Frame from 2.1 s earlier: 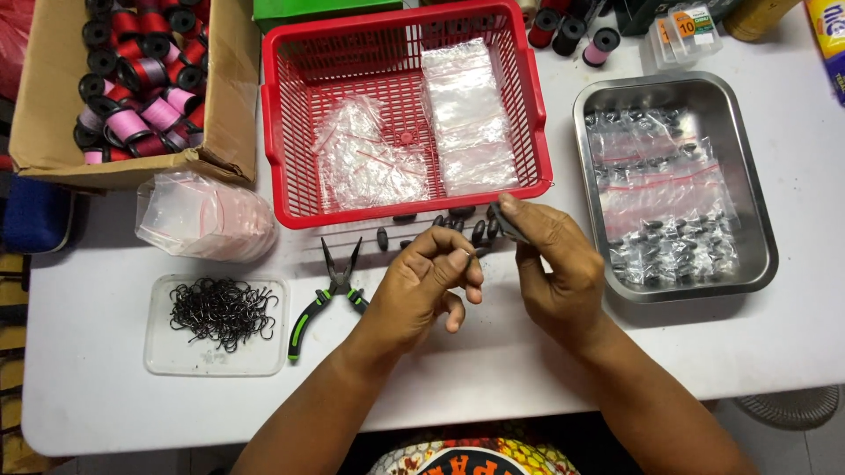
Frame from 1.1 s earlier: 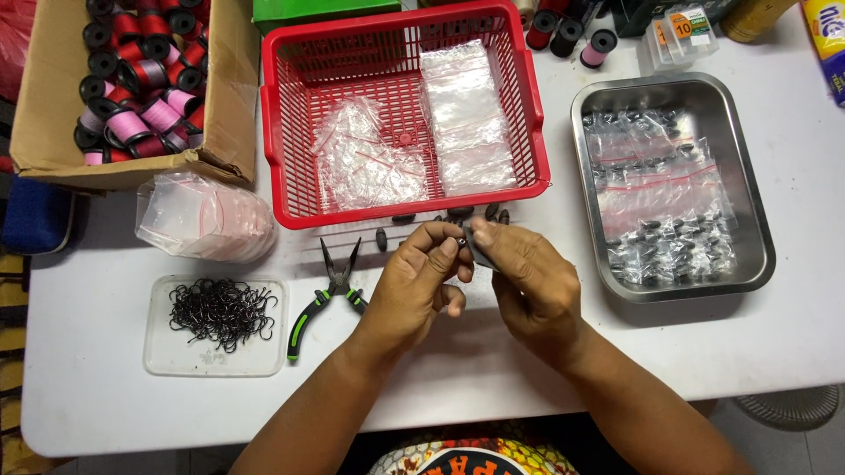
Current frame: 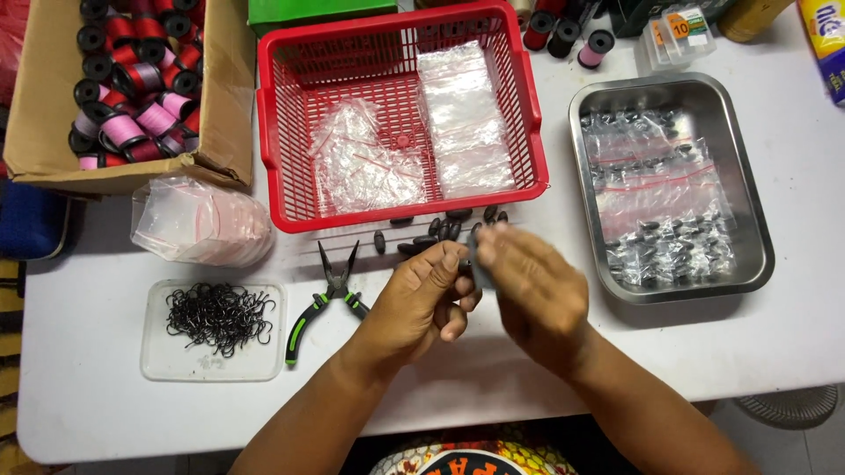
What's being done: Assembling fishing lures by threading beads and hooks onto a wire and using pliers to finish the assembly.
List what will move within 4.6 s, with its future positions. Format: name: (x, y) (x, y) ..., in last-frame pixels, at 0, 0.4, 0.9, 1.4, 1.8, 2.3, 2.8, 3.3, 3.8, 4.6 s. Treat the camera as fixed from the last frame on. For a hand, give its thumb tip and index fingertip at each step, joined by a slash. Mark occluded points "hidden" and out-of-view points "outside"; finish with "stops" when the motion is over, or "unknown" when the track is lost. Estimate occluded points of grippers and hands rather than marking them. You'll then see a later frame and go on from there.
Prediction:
dark square sanding pad: (479, 261) (477, 241) (476, 242) (480, 263) (522, 213) (524, 214) (520, 214) (518, 216) (486, 250) (475, 247)
left hand: (455, 247)/(471, 268) (451, 242)/(471, 273) (454, 245)/(470, 265) (456, 250)/(467, 256) (456, 250)/(474, 236) (454, 249)/(472, 237) (452, 246)/(466, 236) (454, 245)/(463, 240) (464, 251)/(462, 242) (459, 253)/(466, 249)
right hand: (490, 263)/(467, 248) (493, 252)/(469, 235) (493, 248)/(468, 232) (492, 260)/(466, 244) (531, 225)/(514, 194) (531, 222)/(515, 192) (527, 224)/(511, 193) (525, 225)/(509, 196) (503, 253)/(482, 230) (495, 250)/(467, 235)

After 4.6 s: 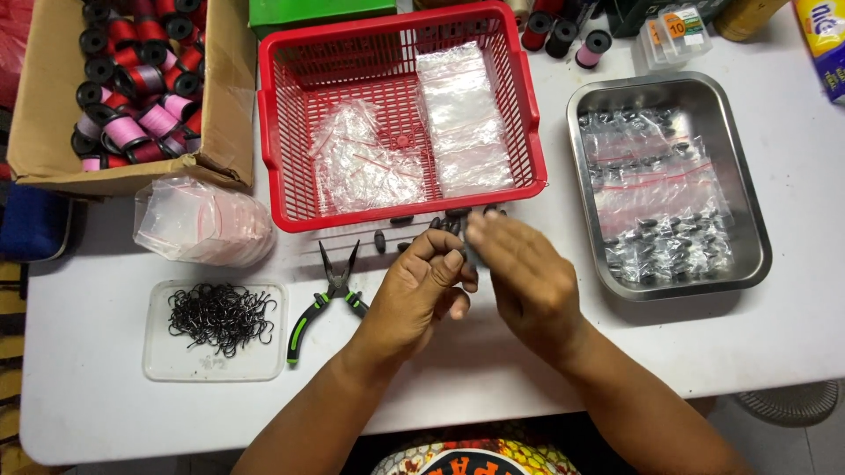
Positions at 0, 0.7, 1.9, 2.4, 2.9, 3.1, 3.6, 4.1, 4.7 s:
dark square sanding pad: (473, 245) (483, 240) (480, 244) (483, 235) (476, 240) (466, 255) (473, 262) (499, 230) (471, 257)
right hand: (492, 249)/(464, 234) (496, 252)/(470, 235) (494, 249)/(468, 233) (498, 246)/(473, 227) (489, 245)/(467, 229) (486, 253)/(462, 238) (483, 258)/(459, 244) (511, 233)/(491, 203) (487, 261)/(460, 245)

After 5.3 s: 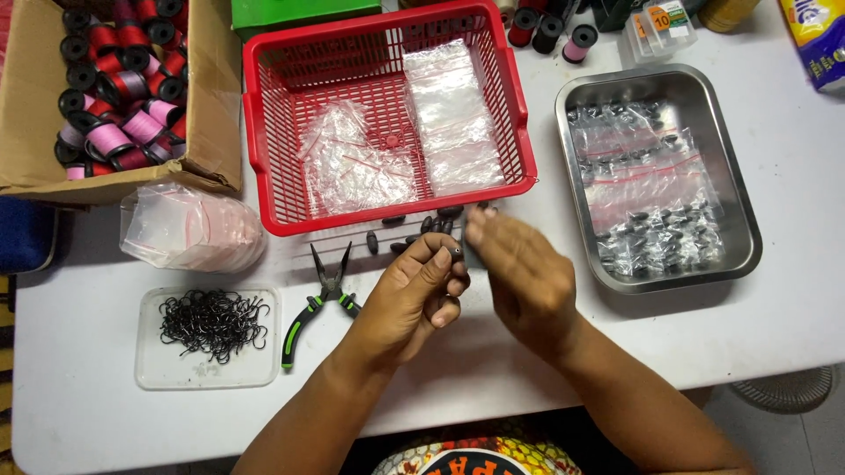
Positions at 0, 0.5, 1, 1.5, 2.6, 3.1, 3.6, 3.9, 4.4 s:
dark square sanding pad: (471, 243) (471, 234) (462, 244) (457, 252) (572, 177) (577, 177) (564, 182) (554, 187) (548, 187)
left hand: (447, 246)/(460, 246) (445, 247)/(460, 256) (441, 246)/(462, 262) (441, 245)/(464, 265) (448, 251)/(464, 259) (440, 244)/(459, 246) (445, 246)/(456, 243) (449, 251)/(468, 247) (448, 250)/(455, 244)
right hand: (482, 248)/(456, 232) (488, 243)/(463, 226) (481, 247)/(455, 233) (476, 249)/(449, 236) (578, 190)/(573, 156) (582, 181)/(575, 150) (568, 186)/(559, 157) (557, 190)/(550, 161) (551, 194)/(542, 165)

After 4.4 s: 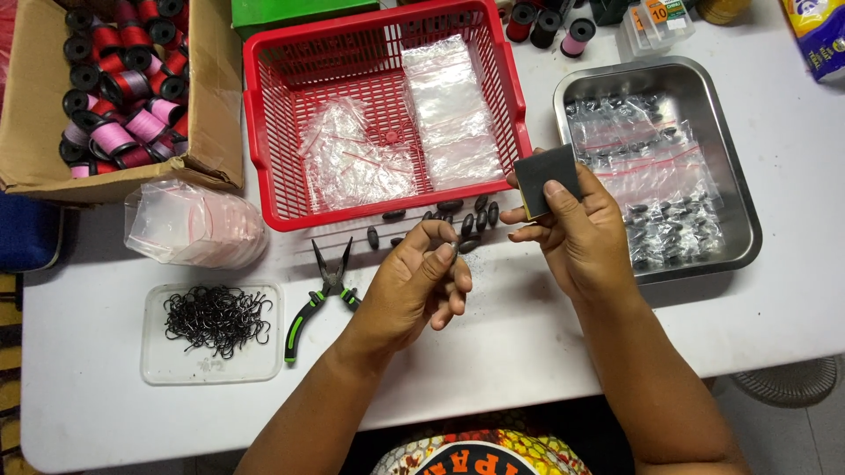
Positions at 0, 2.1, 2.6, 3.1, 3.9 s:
dark oval sinker bead: (453, 251) (480, 260) (466, 264) (440, 235) hidden
dark square sanding pad: (547, 179) (521, 159) (406, 63) outside outside
left hand: (448, 244)/(455, 238) (480, 267)/(492, 247) (465, 272)/(474, 256) (440, 246)/(441, 226) (409, 225)/(404, 210)
right hand: (550, 186)/(540, 158) (535, 159)/(537, 145) unknown

